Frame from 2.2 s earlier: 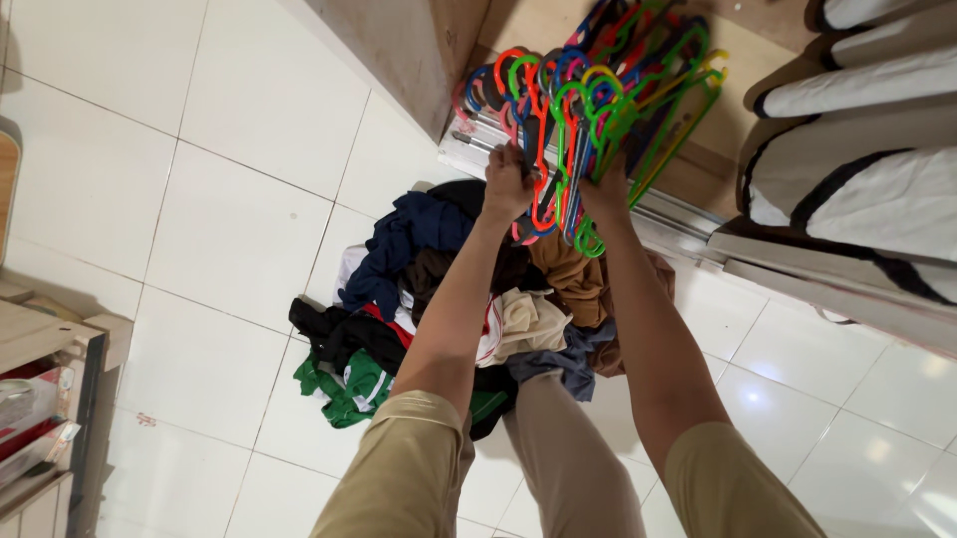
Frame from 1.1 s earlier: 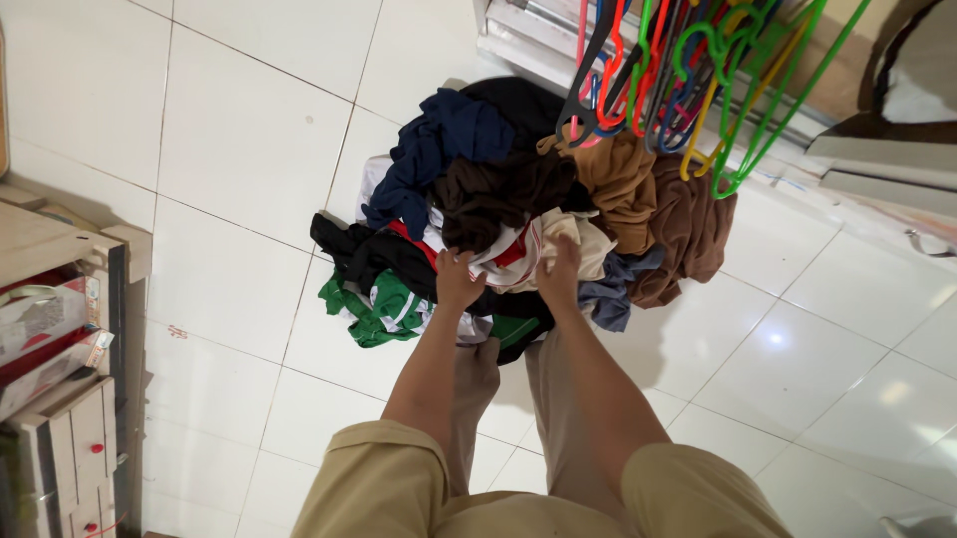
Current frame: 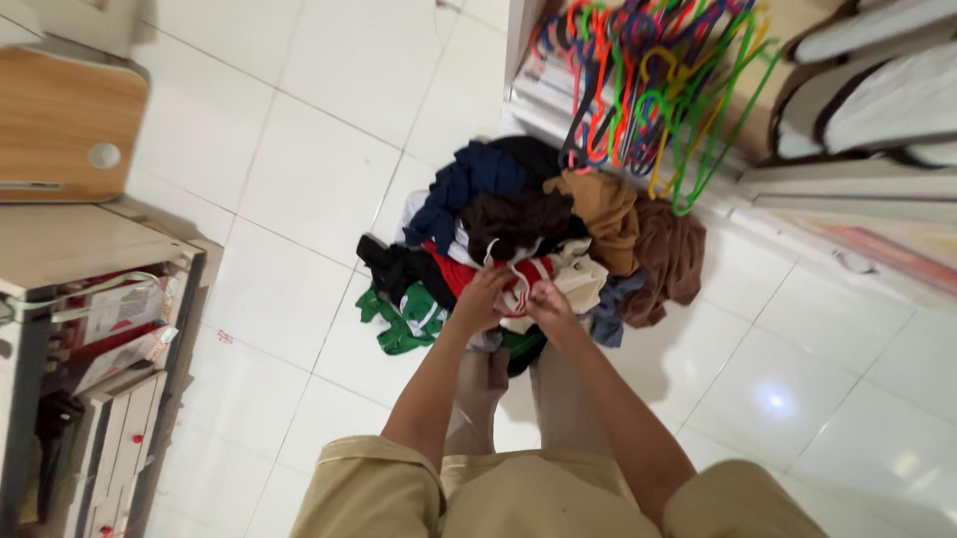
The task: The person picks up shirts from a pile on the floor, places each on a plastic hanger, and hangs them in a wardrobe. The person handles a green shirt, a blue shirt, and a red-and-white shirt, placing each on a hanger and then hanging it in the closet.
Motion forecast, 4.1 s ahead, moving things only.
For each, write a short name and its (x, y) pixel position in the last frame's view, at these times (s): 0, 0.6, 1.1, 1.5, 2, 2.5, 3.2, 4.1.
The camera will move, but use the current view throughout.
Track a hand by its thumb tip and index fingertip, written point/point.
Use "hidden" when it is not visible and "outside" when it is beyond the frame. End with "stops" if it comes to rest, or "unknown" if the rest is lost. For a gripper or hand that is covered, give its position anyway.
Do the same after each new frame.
red-and-white collared shirt: (519, 287) (515, 303) (521, 306) (537, 306) (588, 248) (494, 145) (442, 143) (523, 226)
left hand: (503, 313)/(511, 276) (500, 306)/(497, 282) (511, 262)/(500, 244) (514, 211)/(502, 181) (514, 197)/(475, 92) outside outside (489, 209)/(483, 197)
right hand: (523, 301)/(530, 292) (547, 302)/(560, 294) (555, 278)/(557, 213) (588, 184)/(579, 137) outside outside outside (602, 140)/(599, 108)

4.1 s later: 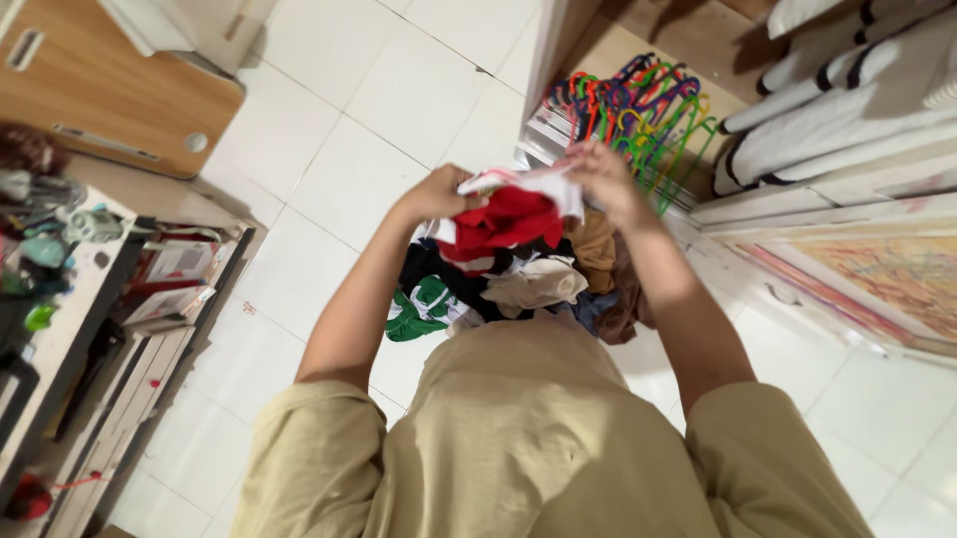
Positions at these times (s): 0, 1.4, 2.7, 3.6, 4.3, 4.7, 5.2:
red-and-white collared shirt: (505, 217) (495, 194) (520, 236) (459, 225) (445, 213) (501, 237) (517, 264)
green plastic hanger: hidden (638, 145) (565, 191) (616, 219) (596, 215) (556, 211) (530, 237)
left hand: (484, 205)/(481, 198) (490, 200)/(481, 225) (533, 254)/(526, 237) (440, 228)/(444, 203) (444, 219)/(442, 200) (527, 257)/(524, 204) (526, 238)/(513, 219)
right hand: (570, 171)/(571, 151) (625, 189)/(634, 175) (540, 230)/(541, 209) (664, 190)/(665, 184) (641, 198)/(654, 201) (564, 212)/(566, 206) (589, 217)/(578, 206)

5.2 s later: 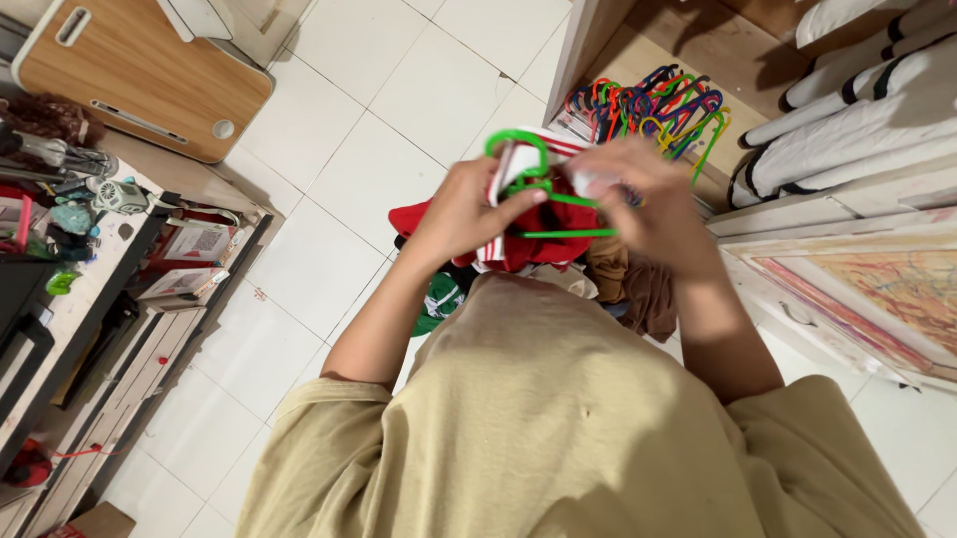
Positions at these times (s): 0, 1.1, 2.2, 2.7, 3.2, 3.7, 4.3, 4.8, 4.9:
red-and-white collared shirt: (531, 224) (513, 208) (526, 215) (548, 213) (542, 223) (563, 240) (576, 215) (559, 163) (554, 147)
green plastic hanger: (546, 197) (492, 184) (501, 188) (526, 164) (539, 189) (559, 211) (605, 174) (567, 115) (563, 98)
left hand: (542, 198)/(529, 180) (447, 173)/(426, 144) (511, 191)/(486, 142) (502, 180)/(477, 162) (470, 162)/(459, 160) (554, 196)/(550, 194) (547, 193)/(537, 177) (513, 142)/(503, 133) (507, 135)/(499, 123)
right hand: (608, 178)/(598, 166) (613, 199)/(610, 164) (576, 204)/(572, 170) (576, 185)/(570, 180) (609, 184)/(606, 197) (605, 181)/(604, 196) (630, 143)/(618, 133) (556, 230)/(609, 180) (534, 235)/(593, 177)

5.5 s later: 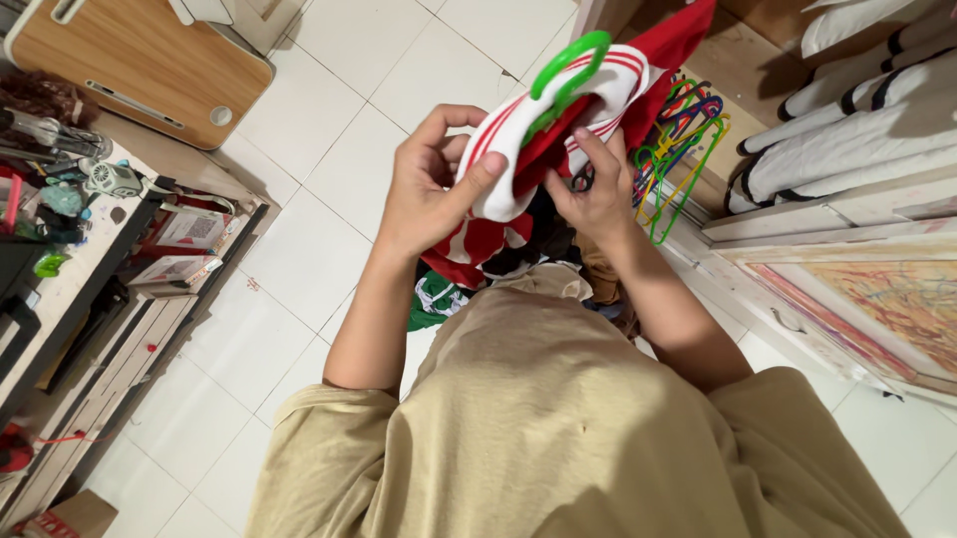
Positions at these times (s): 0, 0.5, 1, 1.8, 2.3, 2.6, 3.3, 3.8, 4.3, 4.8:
red-and-white collared shirt: (561, 134) (556, 126) (545, 143) (559, 186) (558, 186) (559, 183) (569, 187) (569, 189) (569, 198) (569, 189)
green plastic hanger: (556, 93) (542, 71) (547, 69) (521, 156) (517, 169) (515, 169) (514, 188) (514, 190) (521, 193) (513, 193)
left hand: (497, 152)/(490, 119) (499, 131)/(458, 81) (537, 204)/(545, 187) (532, 198)/(521, 189) (532, 208)/(523, 197) (536, 209)/(526, 203) (542, 222)/(536, 208) (542, 221)/(538, 215) (546, 235)/(542, 222) (546, 223)/(537, 216)
right hand: (548, 165)/(584, 132) (556, 160)/(554, 149) (560, 168)/(567, 155) (588, 205)/(600, 166) (579, 208)/(578, 197) (567, 208)/(566, 201) (557, 219)/(557, 214) (554, 226)/(553, 217) (563, 232)/(560, 228) (552, 228)/(556, 226)

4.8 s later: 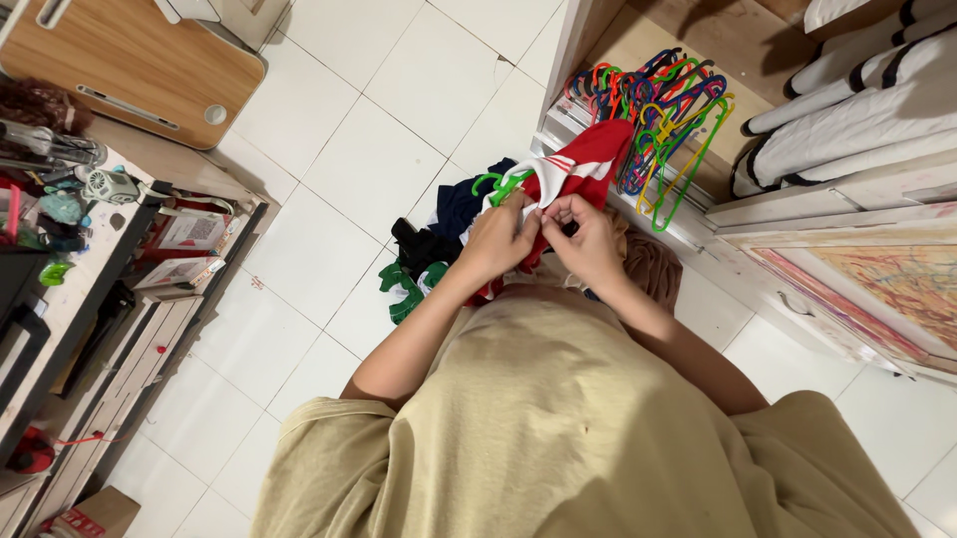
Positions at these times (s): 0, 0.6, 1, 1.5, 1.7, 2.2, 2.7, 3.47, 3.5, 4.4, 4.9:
red-and-white collared shirt: (561, 179) (562, 177) (565, 176) (554, 177) (558, 194) (558, 222) (557, 211) (536, 169) (536, 169) (564, 170) (565, 169)
green plastic hanger: (504, 185) (507, 179) (515, 182) (495, 168) (517, 167) (540, 196) (571, 161) (570, 125) (570, 125) (695, 130) (718, 126)
left hand: (538, 216)/(529, 208) (536, 211)/(531, 207) (534, 205)/(543, 204) (544, 235)/(546, 217) (539, 262)/(554, 245) (556, 271)/(544, 251) (486, 167)/(487, 143) (497, 137)/(484, 136) (502, 140)/(487, 141) (407, 96)/(410, 127) (412, 86)/(413, 117)
right hand: (545, 220)/(549, 218) (552, 215)/(554, 212) (548, 215)/(553, 207) (573, 209)/(571, 200) (609, 163)/(610, 152) (588, 191)/(575, 190) (619, 165)/(619, 163) (625, 146)/(625, 149) (626, 146)/(627, 148) (716, 143)/(725, 137) (738, 130)/(743, 124)

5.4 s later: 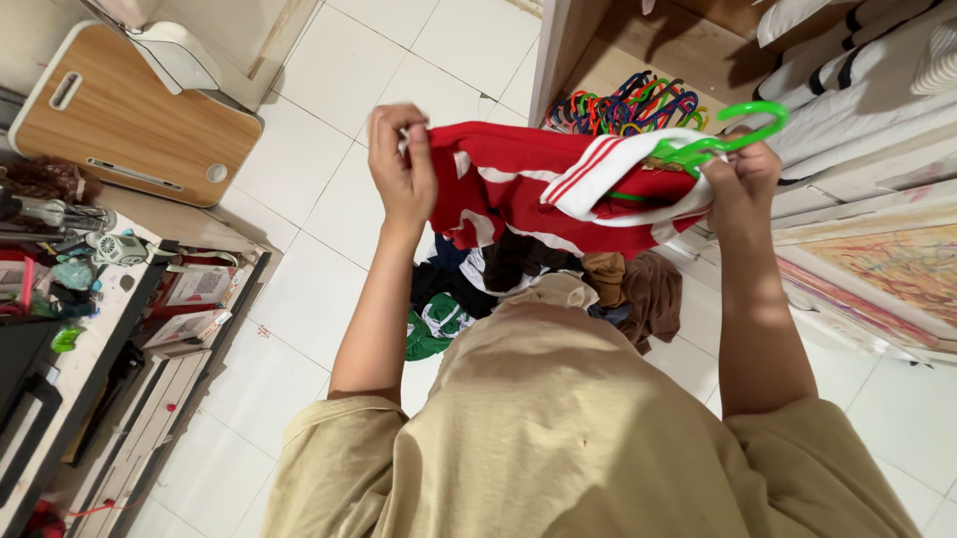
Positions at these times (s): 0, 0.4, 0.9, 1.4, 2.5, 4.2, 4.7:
red-and-white collared shirt: (553, 187) (573, 206) (554, 190) (539, 157) (697, 192) hidden hidden
green plastic hanger: (688, 152) (583, 163) (536, 119) (545, 66) outside hidden hidden
left hand: (423, 124)/(422, 127) (556, 183)/(540, 152) (513, 129)/(483, 116) (515, 72)/(484, 61) outside unknown
right hand: (704, 158)/(707, 151) (651, 168)/(663, 181) (707, 191)/(718, 181) (656, 185)/(677, 173) (862, 250)/(835, 150) unknown

